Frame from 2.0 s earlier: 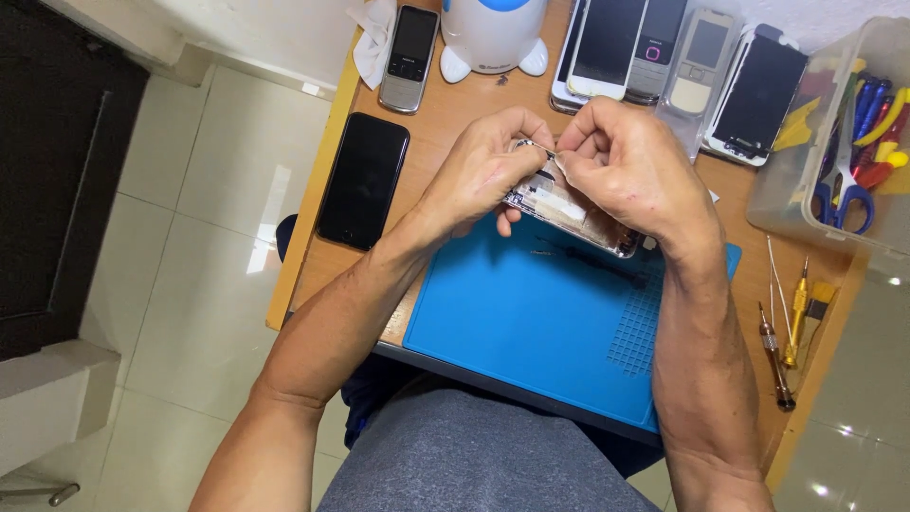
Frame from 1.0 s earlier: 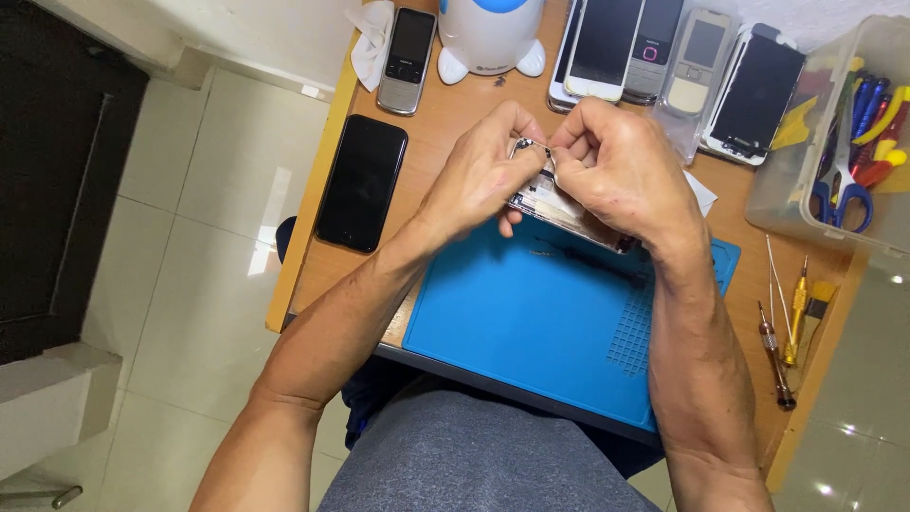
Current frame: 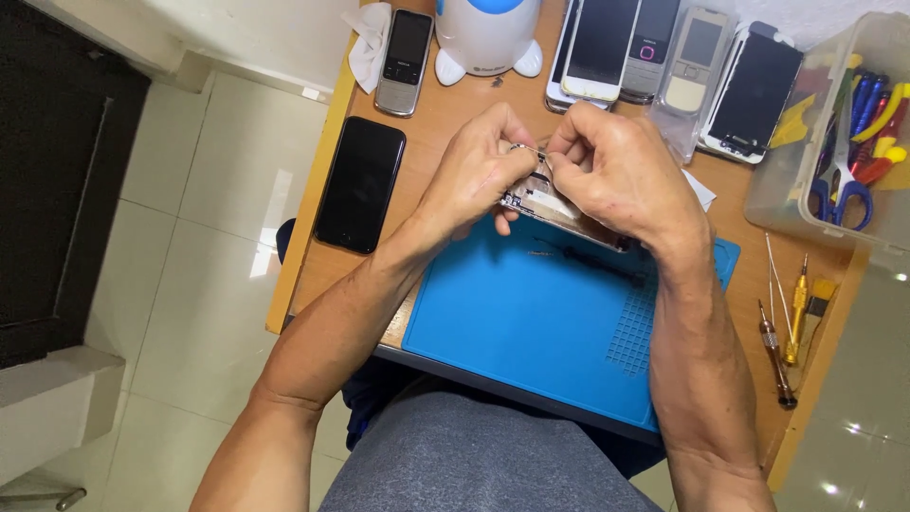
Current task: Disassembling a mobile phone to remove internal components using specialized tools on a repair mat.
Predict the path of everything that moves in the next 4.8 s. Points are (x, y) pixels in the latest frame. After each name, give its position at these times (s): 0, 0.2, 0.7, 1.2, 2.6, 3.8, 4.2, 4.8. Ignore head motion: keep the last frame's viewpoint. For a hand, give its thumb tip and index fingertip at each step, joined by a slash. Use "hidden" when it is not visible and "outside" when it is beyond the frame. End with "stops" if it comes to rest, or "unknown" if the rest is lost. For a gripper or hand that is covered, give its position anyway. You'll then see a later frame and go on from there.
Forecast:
silver phone housing: (564, 203) (564, 205) (563, 206) (561, 210) (565, 210) (564, 212) (563, 212) (540, 263)
left hand: (534, 162)/(534, 150) (535, 162)/(534, 151) (535, 160)/(536, 151) (531, 146)/(538, 150) (537, 162)/(537, 155) (535, 161)/(536, 159) (532, 156)/(537, 158) (508, 221)/(517, 212)
right hand: (545, 165)/(557, 164) (542, 165)/(559, 167) (544, 160)/(560, 168) (542, 162)/(558, 170) (553, 166)/(568, 174) (550, 168)/(564, 178) (552, 165)/(563, 181) (552, 235)/(543, 229)

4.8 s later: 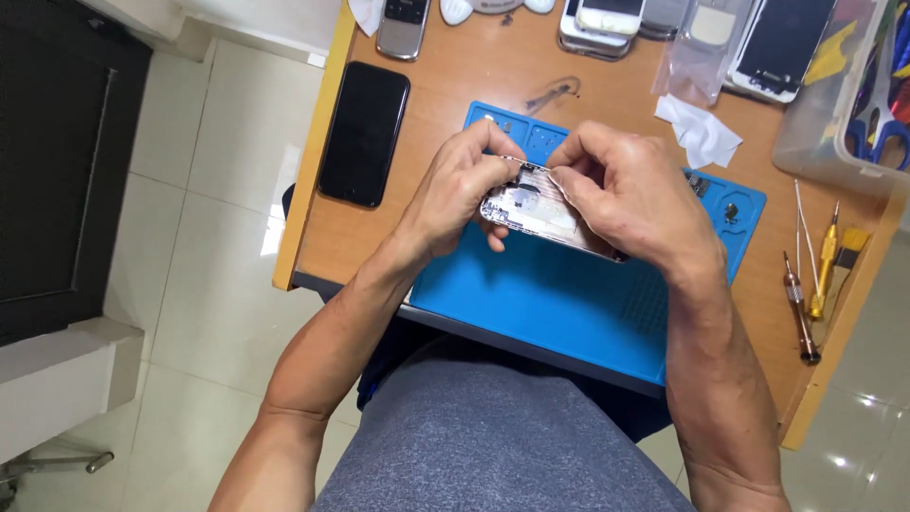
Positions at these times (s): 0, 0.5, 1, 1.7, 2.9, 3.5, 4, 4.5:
left hand: (518, 167)/(527, 159) (521, 180)/(526, 168) (527, 182)/(527, 171) (524, 176)/(527, 169) (524, 185)/(527, 173) (523, 182)/(527, 172) (520, 177)/(527, 171) (522, 184)/(529, 173)
right hand: (564, 182)/(554, 176) (560, 184)/(547, 183) (559, 184)/(543, 179) (545, 173)/(551, 185) (541, 177)/(550, 186) (578, 174)/(560, 176) (569, 185)/(539, 195) (556, 176)/(548, 175)

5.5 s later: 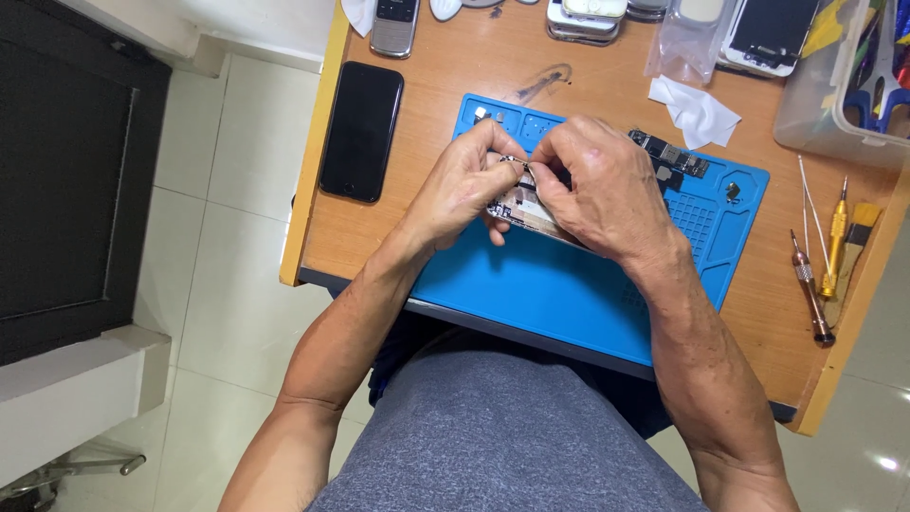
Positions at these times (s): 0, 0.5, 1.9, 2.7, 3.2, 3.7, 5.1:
silver phone housing: (549, 208) (546, 213) (537, 237) (525, 242) (528, 244) (537, 246) (545, 234)
left hand: (520, 169)/(527, 159) (522, 175)/(523, 163) (502, 199)/(504, 187) (484, 216)/(489, 213) (485, 212)/(488, 214) (498, 205)/(496, 206) (506, 269)/(493, 215)
right hand: (529, 157)/(545, 168) (527, 163)/(541, 171) (511, 195)/(530, 198) (512, 208)/(517, 212) (561, 204)/(560, 206) (651, 236)/(651, 234) (605, 252)/(611, 238)

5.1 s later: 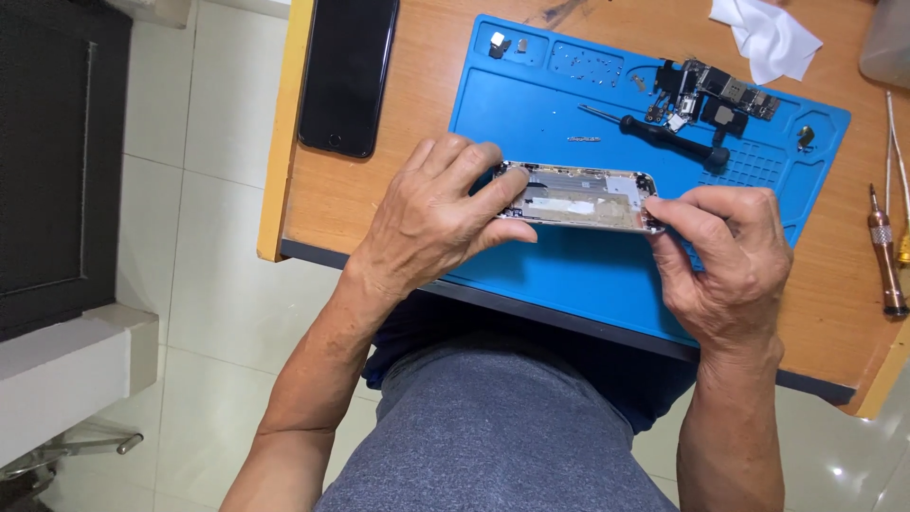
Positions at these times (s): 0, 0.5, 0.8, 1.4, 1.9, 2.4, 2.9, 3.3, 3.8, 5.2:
silver phone housing: (580, 198) (575, 203) (570, 209) stops
small thin metal bracket: (583, 138) (583, 138) (583, 138) (583, 138) (581, 142) (594, 131) (593, 135) (587, 159) stops
right hand: (648, 218)/(657, 201) (684, 224)/(652, 207) (663, 205)/(650, 196) (595, 125)/(607, 134) (591, 128)/(611, 136) (615, 121)/(626, 131) (624, 137)/(604, 142) (605, 160)/(607, 154) (603, 160)/(603, 152) (606, 151)/(602, 127)

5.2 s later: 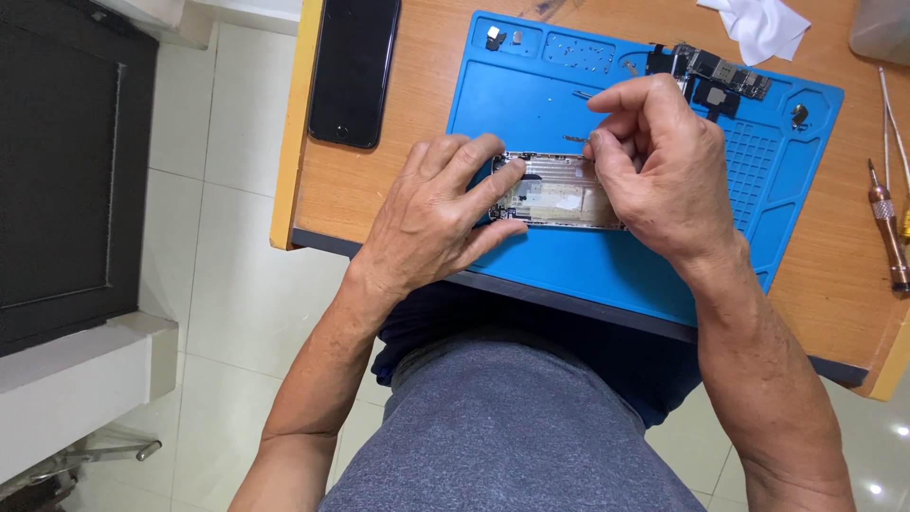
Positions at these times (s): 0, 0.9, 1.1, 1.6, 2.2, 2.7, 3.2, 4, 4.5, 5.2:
small thin metal bracket: (577, 139) (576, 141) (577, 142) (567, 148) (536, 168) (540, 156) (532, 155) stops
left hand: (529, 224)/(516, 165) (530, 223)/(517, 166) (530, 223)/(517, 166) (530, 227)/(516, 167) (525, 172)/(512, 157) (495, 156)/(495, 167) (495, 155)/(495, 166) (513, 160)/(515, 150) (519, 184)/(511, 164) (523, 188)/(520, 167)
right hand: (600, 131)/(595, 108) (601, 132)/(594, 105) (602, 133)/(592, 106) (596, 140)/(584, 113) (559, 157)/(550, 139) (563, 155)/(557, 141) (555, 157)/(551, 156) (560, 154)/(564, 161) (561, 148)/(563, 153) (556, 147)/(558, 155)

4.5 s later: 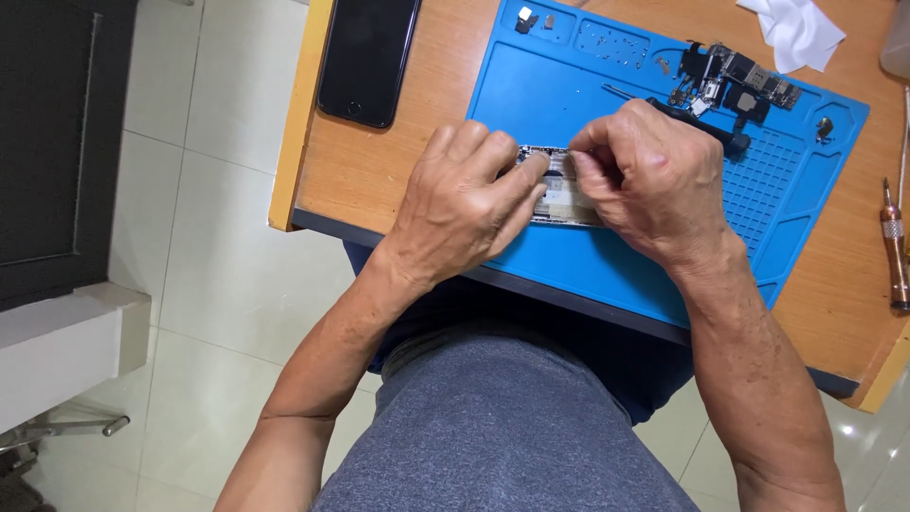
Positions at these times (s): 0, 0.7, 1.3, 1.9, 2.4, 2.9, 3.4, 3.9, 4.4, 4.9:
silver phone housing: (572, 186) (572, 186) (572, 186) (572, 186) (572, 186) (572, 186) (572, 186) (572, 186) (584, 183) (590, 174)
left hand: (542, 180)/(536, 158) (545, 184)/(544, 162) (544, 184)/(545, 159) (544, 181)/(542, 157) (545, 180)/(546, 155) (543, 184)/(535, 166) (535, 131)/(516, 154) (551, 134)/(536, 151) (551, 124)/(551, 143) (560, 118)/(564, 132)
right hand: (584, 144)/(586, 150) (580, 143)/(582, 151) (584, 139)/(582, 157) (588, 142)/(584, 155) (579, 138)/(578, 150) (580, 138)/(581, 150) (583, 141)/(585, 151) (580, 142)/(590, 150) (619, 132)/(621, 135) (594, 128)/(603, 134)

